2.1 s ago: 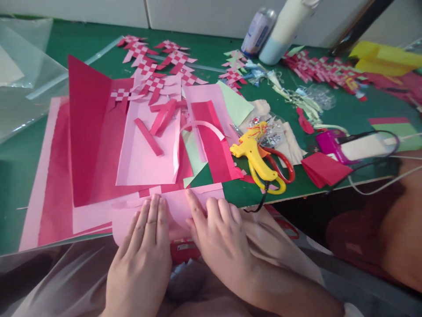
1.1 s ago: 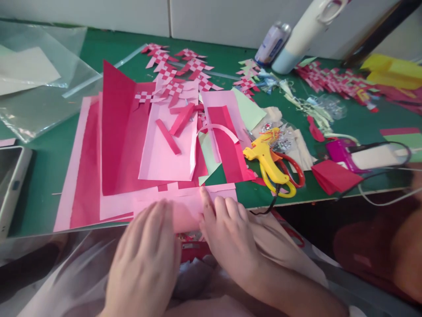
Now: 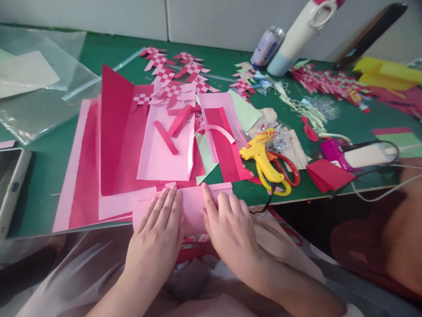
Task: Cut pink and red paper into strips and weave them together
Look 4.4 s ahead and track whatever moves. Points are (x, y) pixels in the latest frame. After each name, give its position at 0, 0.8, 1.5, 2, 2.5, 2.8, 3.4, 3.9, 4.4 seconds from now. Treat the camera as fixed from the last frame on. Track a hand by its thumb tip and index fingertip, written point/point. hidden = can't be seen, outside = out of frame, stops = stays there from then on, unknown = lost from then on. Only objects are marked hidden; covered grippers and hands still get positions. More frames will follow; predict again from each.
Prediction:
pink square paper sheet: (187, 210) (188, 206) (184, 215) (182, 221) (175, 216) (177, 218) (218, 224) (227, 224) (224, 227)
left hand: (179, 220)/(183, 192) (151, 223)/(149, 192) (147, 205)/(148, 192) (148, 203)/(144, 202) (157, 210)/(153, 200) (168, 203)/(161, 196) (178, 153)/(184, 160) (204, 168)/(202, 164) (207, 179)/(210, 171)
right hand: (205, 209)/(204, 186) (230, 206)/(228, 185) (224, 193)/(226, 192) (215, 187)/(215, 192) (184, 217)/(184, 199) (190, 214)/(191, 206) (223, 212)/(230, 218) (232, 218)/(237, 225) (231, 221)/(228, 223)

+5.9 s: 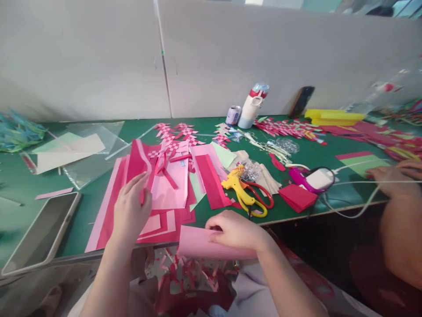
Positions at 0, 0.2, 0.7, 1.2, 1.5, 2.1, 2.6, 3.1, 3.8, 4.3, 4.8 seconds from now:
pink square paper sheet: (210, 244) (209, 245) (208, 241) (201, 234) (193, 234) (196, 230) (192, 232) (190, 243) (175, 234) (171, 241) (167, 239)
left hand: (147, 189)/(149, 173) (156, 197)/(163, 189) (168, 206)/(176, 203) (175, 202)/(180, 198) (181, 203)/(180, 196) (174, 195)/(172, 203) (173, 197)/(172, 199) (169, 198)/(168, 210) (160, 209)/(163, 207) (153, 216)/(149, 209) (146, 217)/(143, 208)
right hand: (212, 238)/(209, 238) (212, 238)/(208, 239) (210, 232)/(205, 229) (209, 222)/(206, 215) (203, 213)/(203, 206) (202, 201)/(198, 194) (204, 197)/(199, 200) (201, 199)/(204, 203) (173, 212)/(173, 192) (163, 219)/(162, 208) (164, 237)/(165, 207)

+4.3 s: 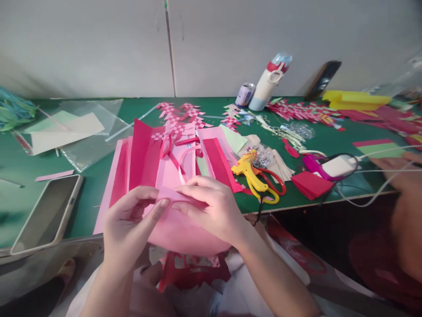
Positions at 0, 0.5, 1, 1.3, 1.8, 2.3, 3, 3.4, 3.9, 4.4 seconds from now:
pink square paper sheet: (185, 227) (180, 225) (186, 218) (189, 220) (201, 234) (195, 218) (193, 218) (194, 218) (192, 227) (193, 223)
left hand: (163, 201)/(159, 193) (156, 203)/(152, 193) (139, 195)/(132, 189) (139, 193)/(129, 188) (175, 210)/(182, 189) (184, 214)/(193, 196) (179, 210)/(186, 196) (184, 210)/(185, 198) (183, 209)/(187, 193) (183, 213)/(188, 208)
right hand: (175, 204)/(173, 193) (177, 224)/(176, 192) (209, 191)/(197, 180) (212, 193)/(201, 183) (201, 195)/(192, 182) (205, 202)/(197, 181) (199, 207)/(199, 200) (192, 209)/(191, 203) (193, 204)/(193, 203) (192, 204)/(191, 186)

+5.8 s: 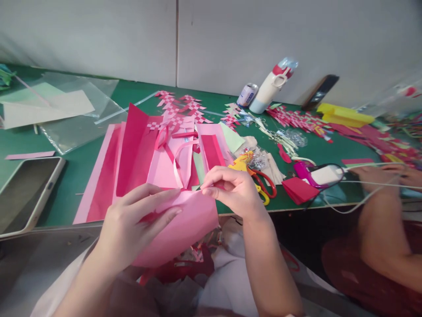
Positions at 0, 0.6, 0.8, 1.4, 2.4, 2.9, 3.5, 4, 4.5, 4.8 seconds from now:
pink square paper sheet: (179, 226) (174, 239) (174, 242) (174, 240) (167, 234) (146, 267) (148, 223) (148, 224) (149, 229) (154, 236)
left hand: (174, 208)/(177, 194) (175, 210)/(181, 200) (176, 210)/(183, 200) (176, 210)/(184, 207) (163, 218)/(165, 191) (155, 225)/(156, 189) (137, 219)/(142, 213) (131, 219)/(131, 218) (136, 222)/(138, 213) (141, 223)/(139, 223)
right hand: (202, 192)/(203, 191) (192, 205)/(190, 199) (189, 208)/(186, 204) (191, 206)/(190, 205) (197, 196)/(194, 191) (163, 214)/(162, 207) (153, 210)/(154, 210) (163, 205)/(165, 210) (160, 208)/(161, 212) (170, 211)/(167, 218)

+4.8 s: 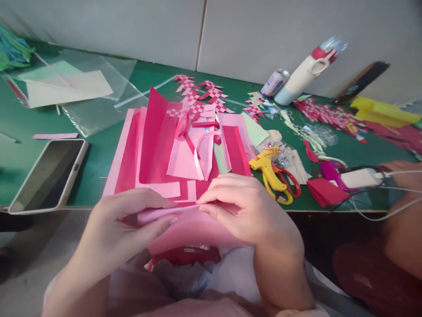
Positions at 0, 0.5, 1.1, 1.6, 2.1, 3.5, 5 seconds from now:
pink square paper sheet: (188, 227) (187, 217) (192, 220) (195, 223) (234, 144) (199, 166) (199, 165)
left hand: (174, 213)/(170, 213) (180, 207)/(181, 208) (183, 205)/(179, 196) (175, 206)/(174, 193) unknown
right hand: (204, 203)/(199, 210) (194, 202)/(192, 208) (202, 197)/(200, 202) (203, 195)/(203, 199) unknown

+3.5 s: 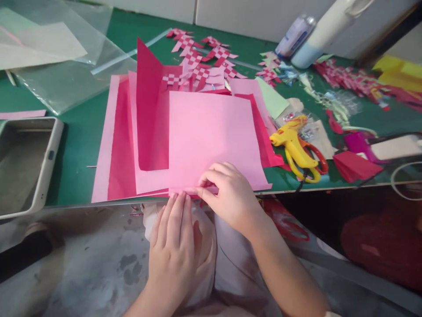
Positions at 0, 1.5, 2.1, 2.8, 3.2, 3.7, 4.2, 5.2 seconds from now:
left hand: (191, 227)/(193, 200) (183, 228)/(175, 204) (210, 219)/(209, 192) (213, 218)/(222, 193) (229, 216)/(241, 191) (230, 214)/(245, 191) (236, 215)/(250, 192) (251, 212)/(262, 188)
right hand: (194, 187)/(203, 190) (217, 186)/(229, 191) (219, 186)/(230, 191) (243, 184)/(255, 190) (247, 182)/(256, 186) (247, 211)/(249, 186) (246, 210)/(246, 186) (266, 204)/(269, 180)

